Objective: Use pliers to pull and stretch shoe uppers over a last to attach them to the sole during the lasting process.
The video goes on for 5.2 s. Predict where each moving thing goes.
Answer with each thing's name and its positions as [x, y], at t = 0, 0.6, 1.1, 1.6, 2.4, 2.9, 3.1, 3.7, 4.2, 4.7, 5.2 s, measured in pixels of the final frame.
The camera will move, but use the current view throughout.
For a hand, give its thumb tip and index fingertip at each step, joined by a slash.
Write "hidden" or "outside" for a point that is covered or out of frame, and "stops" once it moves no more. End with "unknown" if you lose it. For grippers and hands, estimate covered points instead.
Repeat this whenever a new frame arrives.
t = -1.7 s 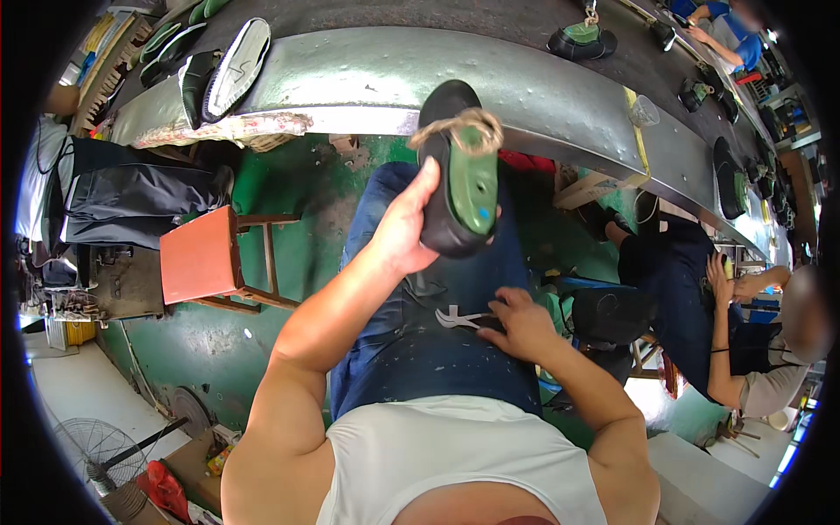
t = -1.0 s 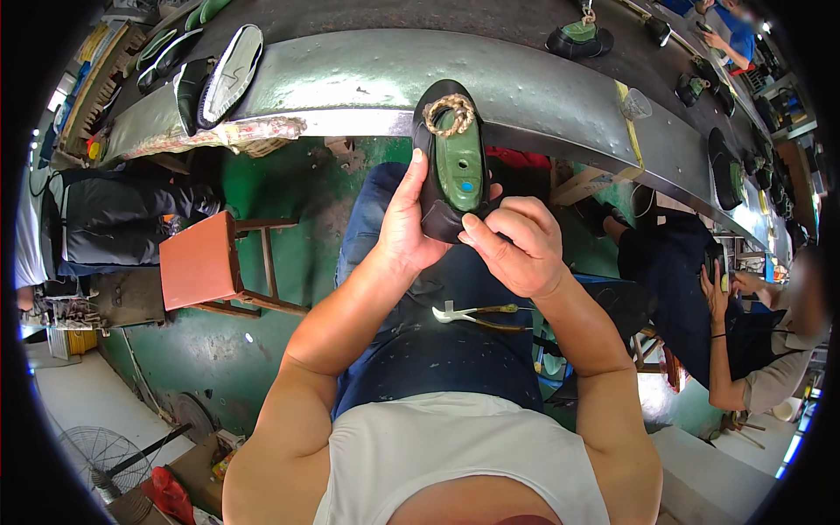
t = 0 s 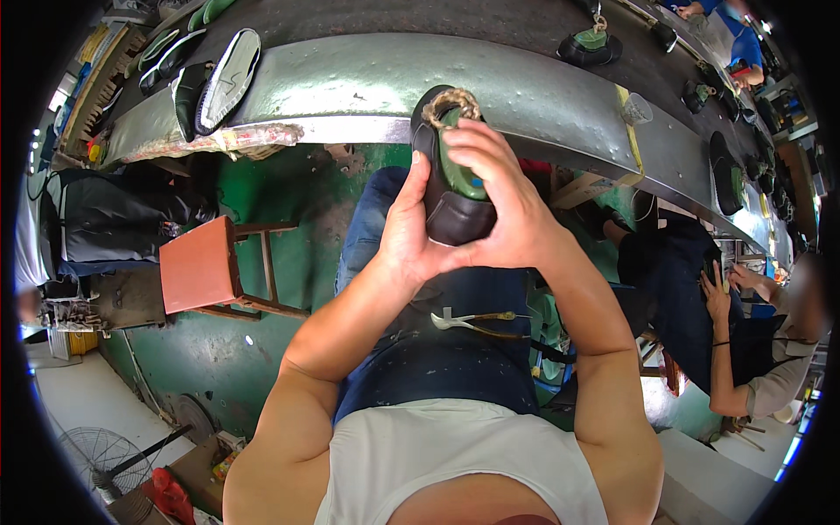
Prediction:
black shoe on green last: [451, 168] [505, 76] [560, 19] [579, 32] stops
metal lasting pliers: [469, 322] [469, 322] [469, 322] hidden hidden [458, 315] [462, 311] [488, 284] [477, 261] [471, 273] [496, 278]
black shoe with white insole: hidden outside outside outside [340, 41] [341, 69] [355, 93] [420, 273] [427, 276] [435, 275] [441, 270]
black shoe with white insole: hidden outside outside outside [291, 57] [279, 78] stops
left hand: [414, 153]/[463, 150] [448, 123]/[475, 127] [390, 24]/[392, 29] outside [299, 89]/[276, 79] [378, 30]/[356, 20] [393, 40]/[378, 19] [414, 245]/[411, 207] [421, 238]/[426, 204] [436, 241]/[444, 208] [449, 230]/[452, 199]
right hand: [442, 249]/[450, 157] [507, 120]/[528, 51] [547, 49]/[555, 35] [538, 63]/[543, 53] [513, 61]/[519, 48] [486, 328]/[491, 305] [486, 333]/[485, 305] [482, 320]/[478, 307] [471, 295]/[467, 290] [479, 307]/[484, 285] [493, 312]/[487, 302]

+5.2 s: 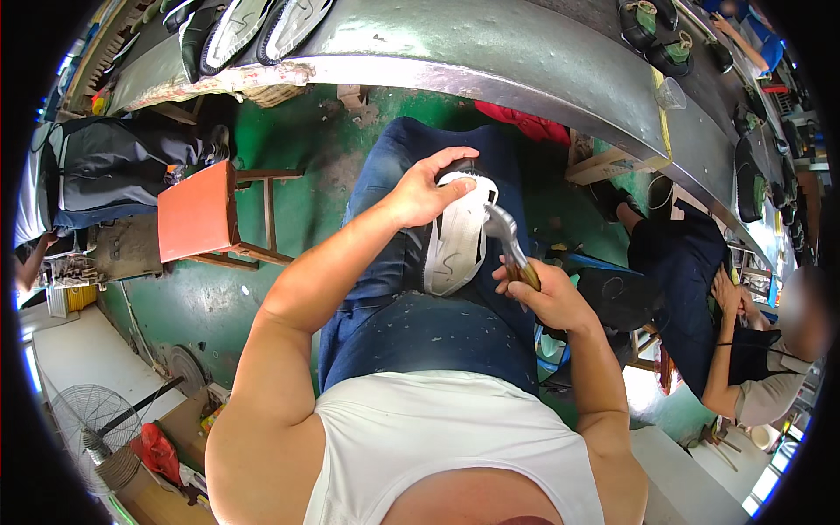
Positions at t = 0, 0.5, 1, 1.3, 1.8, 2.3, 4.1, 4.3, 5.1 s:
metal lasting pliers: [511, 245] [516, 185] [507, 259] [487, 257] [495, 225] [529, 215] [497, 226] [486, 234] [508, 239]
black shoe with white insole: [458, 230] [467, 228] [478, 228] [483, 230] [482, 223] [479, 224] [473, 235] stops
left hand: [471, 188]/[478, 156] [449, 224]/[463, 190] [449, 268]/[445, 213] [452, 243]/[455, 219] [450, 221]/[452, 202] [471, 237]/[488, 209] [453, 206]/[460, 206] [455, 204]/[470, 201] [471, 219]/[486, 193]
right hand: [510, 282]/[503, 269] [491, 217]/[516, 199] [523, 280]/[521, 245] [522, 278]/[518, 254] [519, 254]/[521, 224] [527, 245]/[532, 241] [517, 254]/[529, 252] [493, 261]/[501, 257] [510, 255]/[496, 264]

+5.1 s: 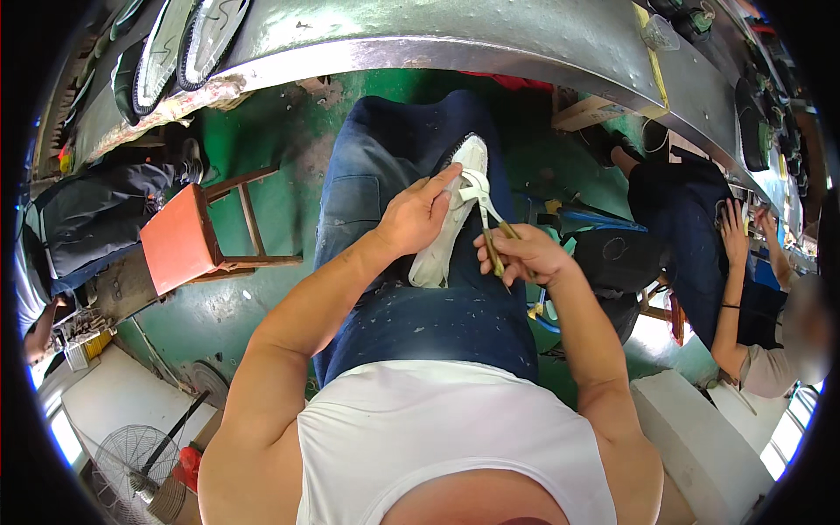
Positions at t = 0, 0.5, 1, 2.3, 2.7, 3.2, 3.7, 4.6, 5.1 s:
metal lasting pliers: [487, 217] [466, 188] [458, 255] [508, 242] [477, 267] stops
black shoe with white insole: [450, 213] [453, 211] [450, 212] [434, 186] [423, 88] [420, 88] [421, 95] [445, 60] [392, 61]
left hand: [445, 198]/[457, 167] [449, 200]/[427, 166] [458, 200]/[452, 186] [399, 221]/[413, 173] [362, 64]/[452, 62] [358, 67]/[437, 52] [354, 115]/[451, 92] outside/[481, 24] [434, 100]/outside
right hand: [492, 233]/[479, 243] [482, 206]/[493, 215] [488, 276]/[488, 241] [505, 258]/[503, 263] [493, 259]/[507, 219] [458, 78]/[428, 31] [506, 42]/[477, 37] [413, 153]/[489, 28] [398, 175]/[444, 48]

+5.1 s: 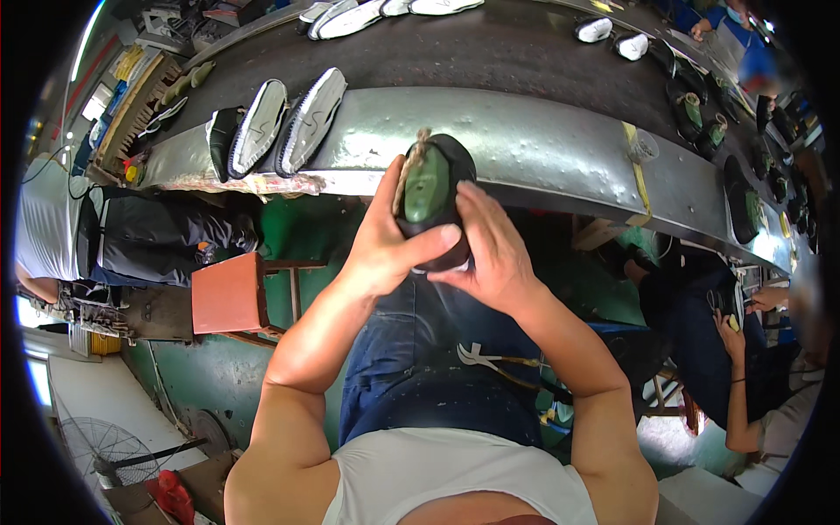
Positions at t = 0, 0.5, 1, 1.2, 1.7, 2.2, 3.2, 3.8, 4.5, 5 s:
metal lasting pliers: [493, 361] [493, 358] [515, 352] [519, 316] [485, 282] [459, 294] [506, 311] [499, 315] [509, 287] [521, 327]
black shoe with white insole: [434, 199] [436, 50] [452, 54] stops
black shoe with white insole: [311, 122] [311, 122] [311, 122] [310, 127] [449, 316] [467, 332] [465, 326] [466, 322] [474, 314] [487, 312]
left hand: [456, 229]/[424, 154] [442, 45]/[414, 30] [360, 78]/[341, 59] [338, 78]/[327, 75] [450, 293]/[452, 246] [478, 290]/[486, 257] [473, 287]/[479, 257] [475, 280]/[480, 255] [455, 302]/[464, 288] [469, 350]/[464, 301]
right hand: [433, 276]/[465, 193] [512, 375]/[521, 361] [527, 357]/[527, 354] [533, 353]/[518, 341] [464, 327]/[486, 290] [503, 293]/[492, 269] [502, 344]/[502, 339] [507, 353]/[512, 342] [484, 321]/[510, 309] [524, 353]/[529, 341]

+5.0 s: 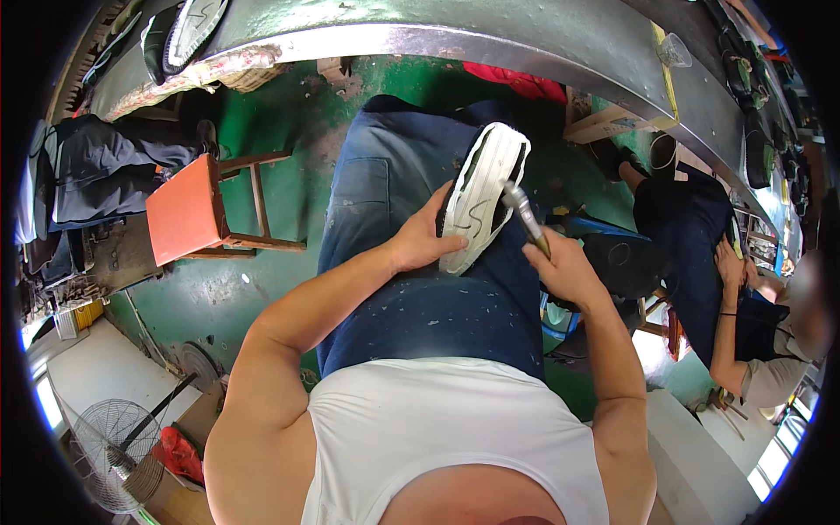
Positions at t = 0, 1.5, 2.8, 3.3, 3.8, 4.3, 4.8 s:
metal lasting pliers: [528, 218] [497, 195] [510, 213] [537, 216] [497, 204] [513, 225] [503, 206]
black shoe with white insole: [483, 197] [477, 194] [472, 196] [465, 195] [471, 202] [471, 201] [478, 203]
left hand: [463, 242]/[455, 182] [453, 195]/[459, 162] [440, 241]/[442, 174] [502, 119]/[486, 111] [453, 163]/[472, 166] [457, 200]/[456, 172] [473, 186]/[455, 195]
right hand: [528, 248]/[532, 235] [505, 224]/[511, 206] [506, 242]/[508, 231] [527, 242]/[527, 235] [523, 235]/[525, 200] [522, 257]/[521, 247] [515, 231]/[511, 239]

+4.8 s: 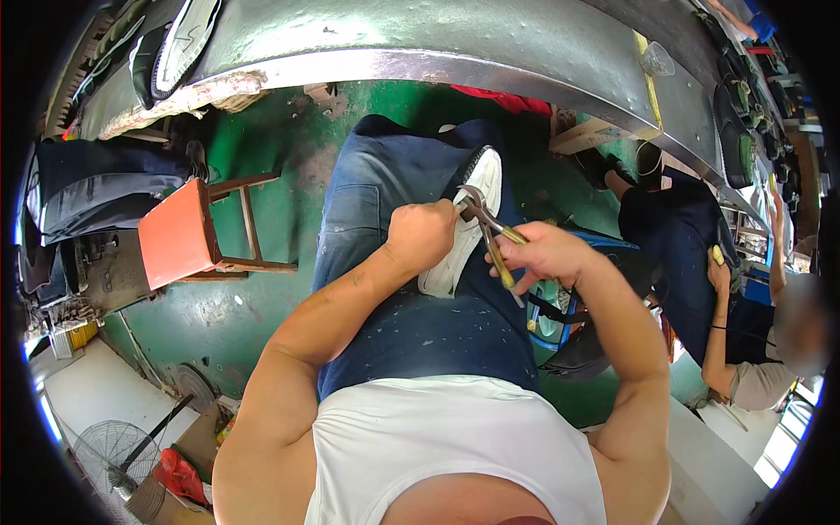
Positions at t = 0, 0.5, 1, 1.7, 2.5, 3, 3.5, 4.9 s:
metal lasting pliers: [487, 227] [468, 223] [496, 231] [479, 259] [471, 270] [478, 290] [504, 214] outside
black shoe with white insole: [463, 223] [447, 220] [453, 222] [451, 221] [450, 223] [466, 217] [461, 222] outside
left hand: [457, 208]/[440, 217] [441, 185]/[452, 182] [468, 195]/[458, 181] [475, 204]/[455, 187] [465, 206]/[450, 186] [460, 239]/[436, 184] [447, 274]/[427, 210] outside
right hand: [500, 251]/[496, 259] [469, 250]/[478, 251] [510, 257]/[489, 260] [506, 288]/[505, 268] [485, 289]/[489, 268] [502, 311]/[503, 298] [502, 255]/[502, 259] [502, 0]/outside

